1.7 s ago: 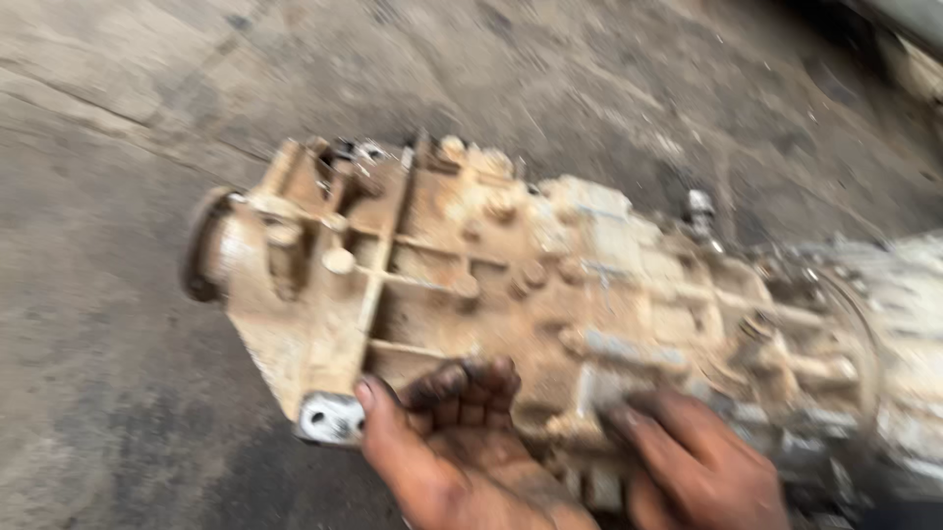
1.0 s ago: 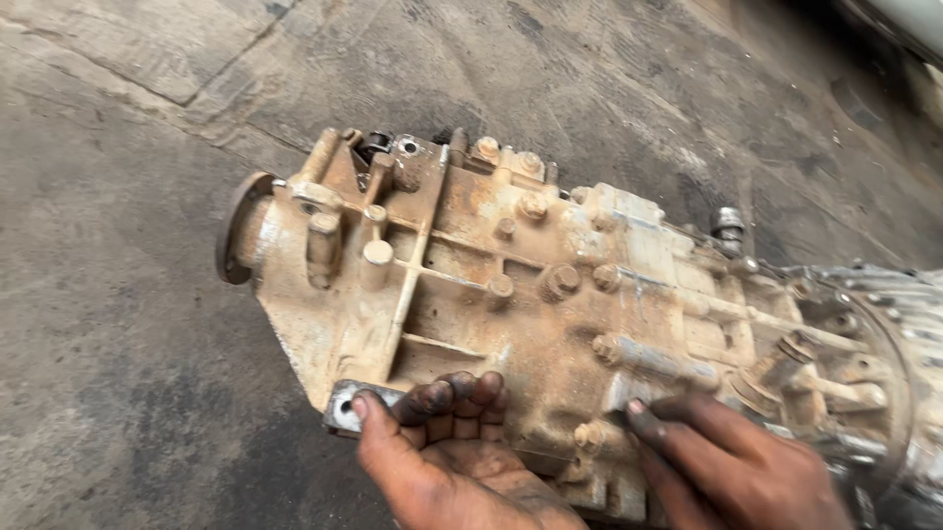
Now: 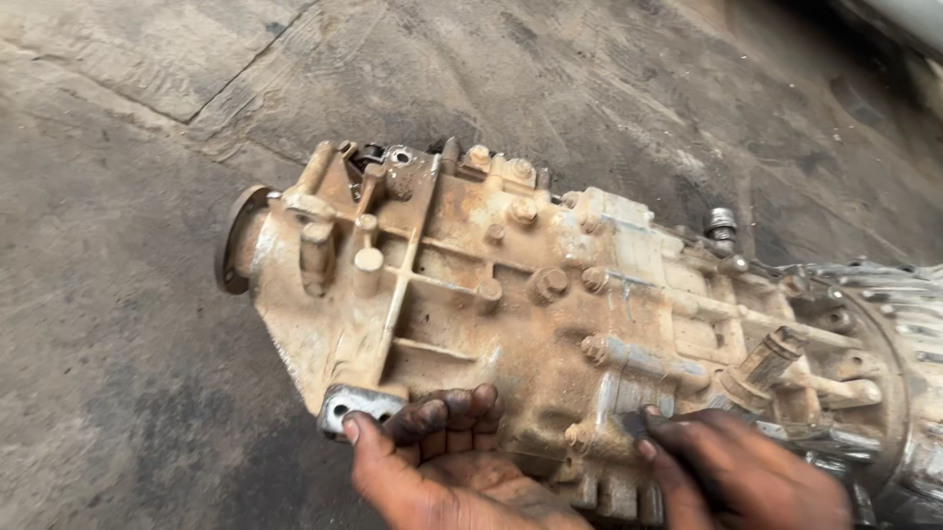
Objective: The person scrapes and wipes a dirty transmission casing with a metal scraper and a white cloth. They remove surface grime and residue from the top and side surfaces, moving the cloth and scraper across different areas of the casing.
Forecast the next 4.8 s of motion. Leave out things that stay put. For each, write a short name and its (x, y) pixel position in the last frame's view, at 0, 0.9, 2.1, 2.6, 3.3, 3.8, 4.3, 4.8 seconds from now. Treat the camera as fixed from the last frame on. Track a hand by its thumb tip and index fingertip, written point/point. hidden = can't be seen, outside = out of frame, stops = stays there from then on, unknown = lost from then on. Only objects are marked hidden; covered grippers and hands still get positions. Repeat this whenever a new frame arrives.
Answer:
flat metal scraper blade: (642, 433) (639, 458) (631, 466) (634, 464) (663, 469) (661, 458) (668, 464) (650, 486)
left hand: (346, 425)/(409, 398) (357, 426)/(426, 416) (331, 431)/(418, 422) (341, 420)/(416, 418) (340, 430)/(421, 421) (336, 434)/(415, 425) (342, 424)/(417, 419) (353, 424)/(420, 417)
right hand: (641, 456)/(643, 424) (639, 472)/(652, 466) (621, 462)/(636, 461) (611, 461)/(627, 457) (657, 471)/(662, 431) (666, 472)/(668, 448) (666, 472)/(666, 438) (657, 491)/(660, 458)

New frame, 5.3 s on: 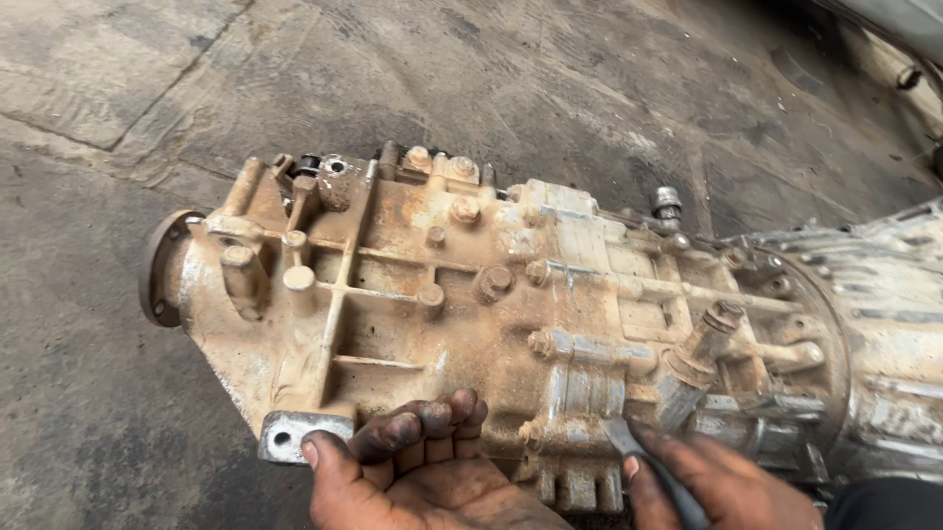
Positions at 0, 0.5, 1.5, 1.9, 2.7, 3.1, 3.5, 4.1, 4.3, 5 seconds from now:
flat metal scraper blade: (651, 470) (657, 466) (674, 473) (641, 467) (598, 493) (644, 463) (600, 484) (608, 455) (636, 461) (614, 455)
left hand: (301, 457)/(385, 438) (310, 455)/(396, 441) (286, 446)/(378, 423) (304, 461)/(381, 444) (284, 455)/(380, 435) (294, 457)/(390, 437) (286, 458)/(384, 438) (297, 452)/(386, 429) (287, 457)/(387, 438) (237, 470)/(361, 427)
right hand: (635, 470)/(650, 435) (646, 457)/(659, 432) (669, 470)/(671, 436) (631, 472)/(652, 474) (591, 469)/(606, 471) (614, 456)/(627, 477) (596, 464)/(606, 479) (611, 447)/(619, 425) (619, 458)/(618, 431) (608, 463)/(618, 429)

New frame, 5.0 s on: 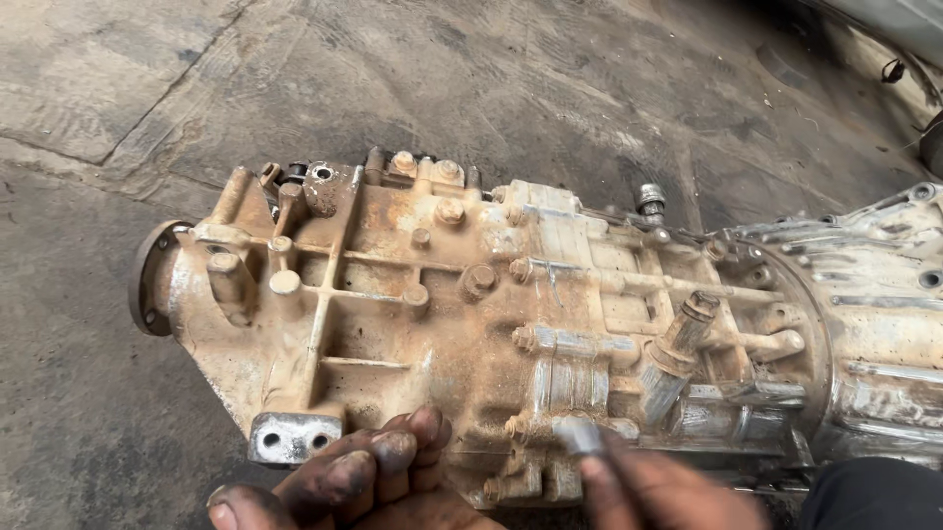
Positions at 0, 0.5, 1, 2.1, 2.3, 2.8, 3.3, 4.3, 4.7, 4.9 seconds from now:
flat metal scraper blade: (598, 456) (624, 447) (565, 443) (581, 395) (557, 392) (613, 339) (595, 321) (621, 347) (601, 284) (609, 262)
left hand: (206, 489)/(331, 441) (284, 441)/(357, 444) (394, 411)/(413, 426) (361, 426)/(418, 437) (367, 420)/(420, 428) (385, 420)/(434, 428) (361, 419)/(415, 424) (599, 345)/(589, 328) (580, 305)/(572, 302) (595, 279)/(579, 270)
right hand: (592, 465)/(602, 430) (613, 452)/(620, 431) (572, 448)/(580, 430) (589, 412)/(588, 387) (598, 416)/(586, 381) (625, 348)/(632, 322) (589, 315)/(600, 286) (657, 353)/(640, 330) (656, 304)/(628, 299) (640, 287)/(625, 287)

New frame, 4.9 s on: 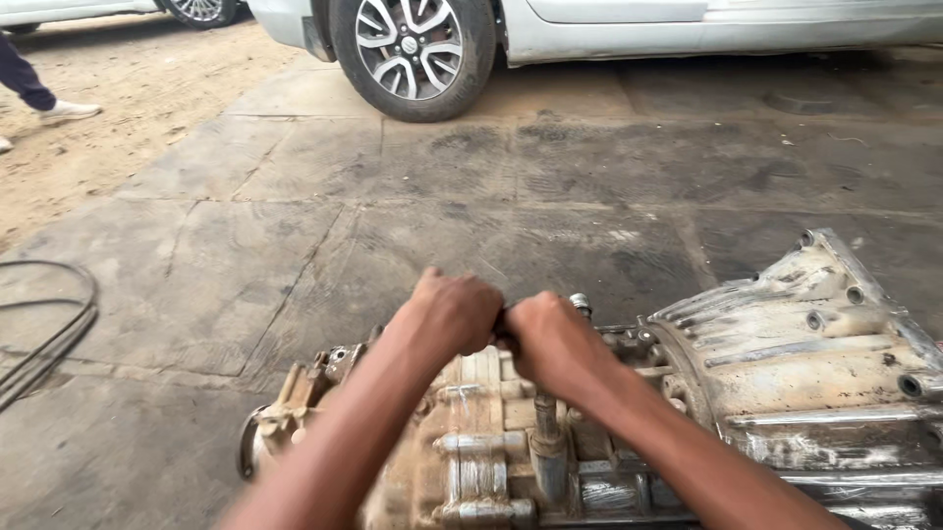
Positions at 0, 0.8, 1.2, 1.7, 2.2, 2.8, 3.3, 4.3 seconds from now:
flat metal scraper blade: (501, 324) (456, 367) (462, 358) hidden hidden hidden hidden (413, 404)
left hand: (493, 340)/(482, 333) (452, 378)/(441, 377) (439, 358)/(429, 383) (439, 351)/(443, 369) (444, 357)/(433, 390) (447, 360)/(438, 407) (439, 350)/(430, 389) (453, 357)/(435, 372)
right hand: (525, 344)/(515, 345) (551, 361)/(555, 288) (551, 365)/(552, 292) (550, 365)/(549, 299) (548, 364)/(547, 296) (546, 365)/(547, 295) (548, 363)/(534, 314) (551, 358)/(539, 307)

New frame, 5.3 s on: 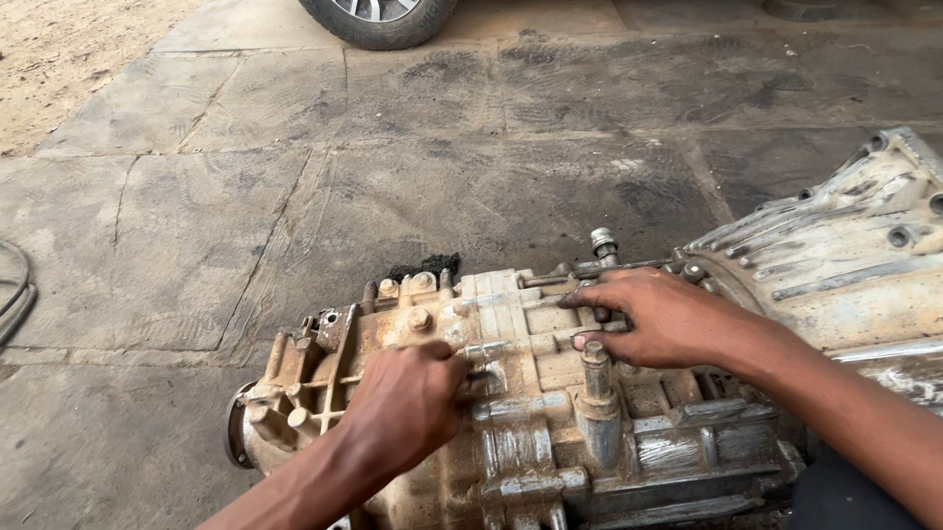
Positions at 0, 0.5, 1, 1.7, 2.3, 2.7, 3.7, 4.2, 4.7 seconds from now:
flat metal scraper blade: (477, 380) (498, 390) (491, 381) (496, 388) (495, 371) (490, 382) hidden hidden (484, 363)
left hand: (451, 373)/(454, 384) (469, 380)/(466, 386) (465, 378)/(455, 381) (469, 387)/(458, 388) (472, 388)/(462, 375) (470, 390)/(454, 383) (465, 356)/(444, 388) (467, 353)/(445, 381) (453, 357)/(439, 373)
right hand: (584, 347)/(571, 303) (602, 349)/(573, 302) (611, 349)/(575, 301) (614, 348)/(578, 301) (616, 350)/(573, 304) (615, 351)/(571, 303) (624, 352)/(579, 303) (615, 353)/(574, 304) (616, 351)/(571, 301)

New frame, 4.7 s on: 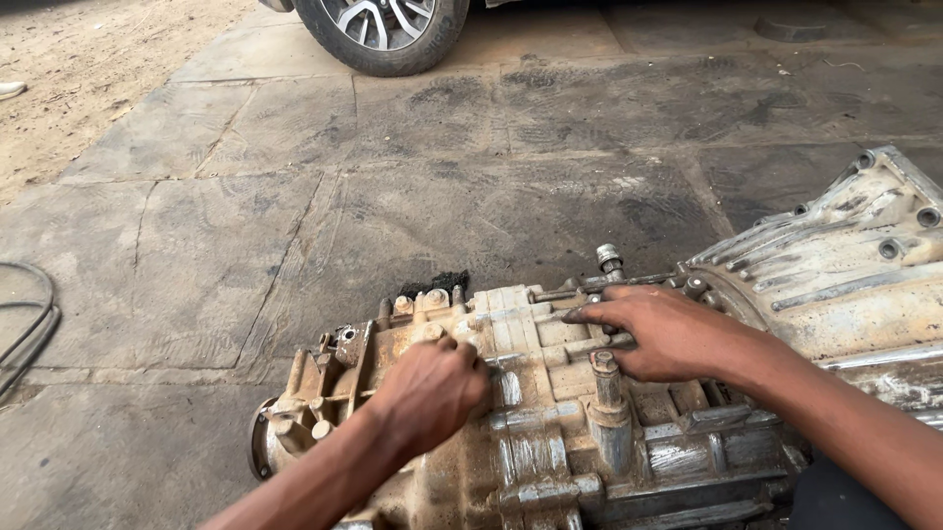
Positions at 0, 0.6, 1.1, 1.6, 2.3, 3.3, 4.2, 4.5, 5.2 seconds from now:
flat metal scraper blade: (492, 374) (487, 390) (489, 390) (488, 392) (486, 386) (484, 381) (491, 377) (504, 393) hidden
left hand: (462, 368)/(449, 384) (463, 397)/(457, 382) (468, 399)/(458, 382) (469, 399)/(459, 384) (464, 398)/(451, 386) (461, 392)/(462, 375) (467, 383)/(454, 383) (457, 387)/(458, 402) (493, 359)/(505, 371)
right hand: (618, 361)/(574, 313) (627, 359)/(575, 311) (638, 356)/(579, 310) (631, 358)/(579, 313) (626, 360)/(573, 312) (615, 358)/(575, 314) (611, 360)/(565, 311) stops

